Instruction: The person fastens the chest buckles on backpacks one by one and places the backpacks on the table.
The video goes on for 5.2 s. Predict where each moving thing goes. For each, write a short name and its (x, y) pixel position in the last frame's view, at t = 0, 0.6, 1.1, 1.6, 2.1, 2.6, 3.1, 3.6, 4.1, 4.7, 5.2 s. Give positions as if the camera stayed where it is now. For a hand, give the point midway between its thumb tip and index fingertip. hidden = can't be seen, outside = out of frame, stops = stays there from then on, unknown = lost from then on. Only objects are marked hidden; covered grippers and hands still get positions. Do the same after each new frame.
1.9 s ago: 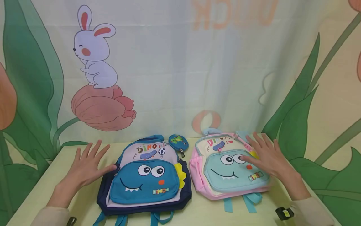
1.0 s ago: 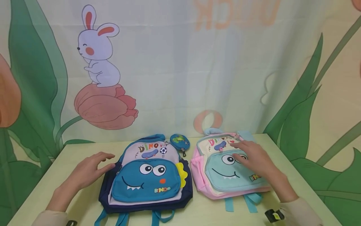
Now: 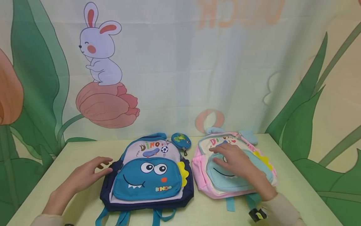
navy and teal dinosaur backpack: (148, 176) (148, 176) (148, 176) (148, 176) (148, 176) (148, 175) (147, 175) (147, 174) (146, 173) (145, 172) (143, 170)
left hand: (119, 160) (119, 163) (119, 164) (119, 165) (119, 165) (121, 165) (120, 165) (121, 162) (123, 157) (122, 151) (121, 145)
right hand: (209, 152) (198, 157) (191, 160) (187, 164) (185, 167) (185, 168) (184, 169) (184, 170) (182, 172) (180, 173) (178, 173)

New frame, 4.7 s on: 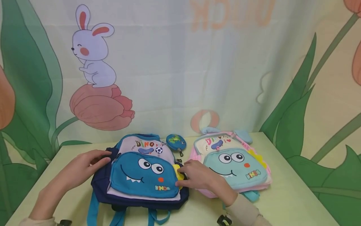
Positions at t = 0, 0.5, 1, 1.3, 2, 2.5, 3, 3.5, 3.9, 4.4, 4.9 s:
navy and teal dinosaur backpack: (142, 173) (139, 172) (140, 169) (140, 167) (140, 165) (142, 164) (144, 163) (146, 164) (149, 163) (157, 163) (163, 162)
left hand: (117, 153) (116, 147) (121, 139) (124, 135) (130, 135) (137, 132) (143, 130) (148, 130) (152, 131) (162, 135) (171, 133)
right hand: (177, 173) (174, 173) (172, 174) (171, 174) (163, 174) (161, 175) (157, 169) (153, 159) (157, 157) (166, 156) (178, 144)

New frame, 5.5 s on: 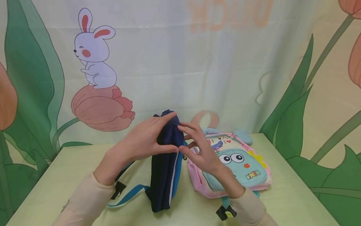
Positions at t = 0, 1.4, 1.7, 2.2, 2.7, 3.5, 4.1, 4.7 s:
navy and teal dinosaur backpack: (166, 162) (171, 161) (172, 161) (173, 162) (174, 163) (171, 165) (164, 168) (154, 174)
left hand: (178, 130) (169, 161) (169, 167) (172, 171) (174, 173) (172, 176) (167, 182) (162, 193)
right hand: (179, 136) (191, 133) (193, 133) (195, 134) (197, 137) (197, 142) (195, 152) (186, 174)

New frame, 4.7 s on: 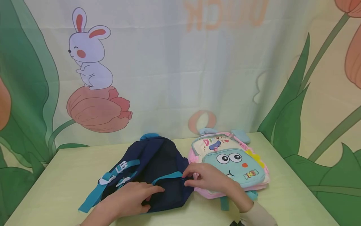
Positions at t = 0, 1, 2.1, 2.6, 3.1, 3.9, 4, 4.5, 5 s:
left hand: (160, 194) (161, 164) (143, 148) (136, 156) (138, 165) (140, 163) (141, 163) (142, 162) (140, 164)
right hand: (185, 175) (176, 172) (143, 170) (136, 176) (146, 178) (155, 173) (156, 172) (157, 166) (159, 163)

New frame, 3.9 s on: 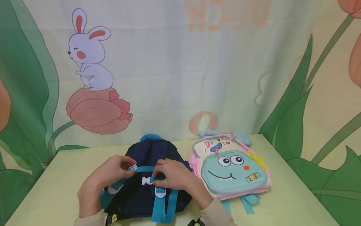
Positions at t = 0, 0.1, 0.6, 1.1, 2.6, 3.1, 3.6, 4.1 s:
left hand: (140, 165) (141, 165) (143, 164) (141, 167) (148, 168) (150, 170) stops
right hand: (156, 176) (157, 174) (158, 168) (160, 165) (161, 165) (160, 167) stops

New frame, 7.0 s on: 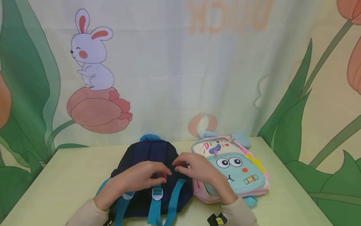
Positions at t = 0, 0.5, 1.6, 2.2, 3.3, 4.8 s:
left hand: (169, 173) (179, 171) (199, 170) (204, 170) (202, 171) (206, 176)
right hand: (175, 163) (188, 160) (215, 158) (227, 157) (246, 156) (251, 157)

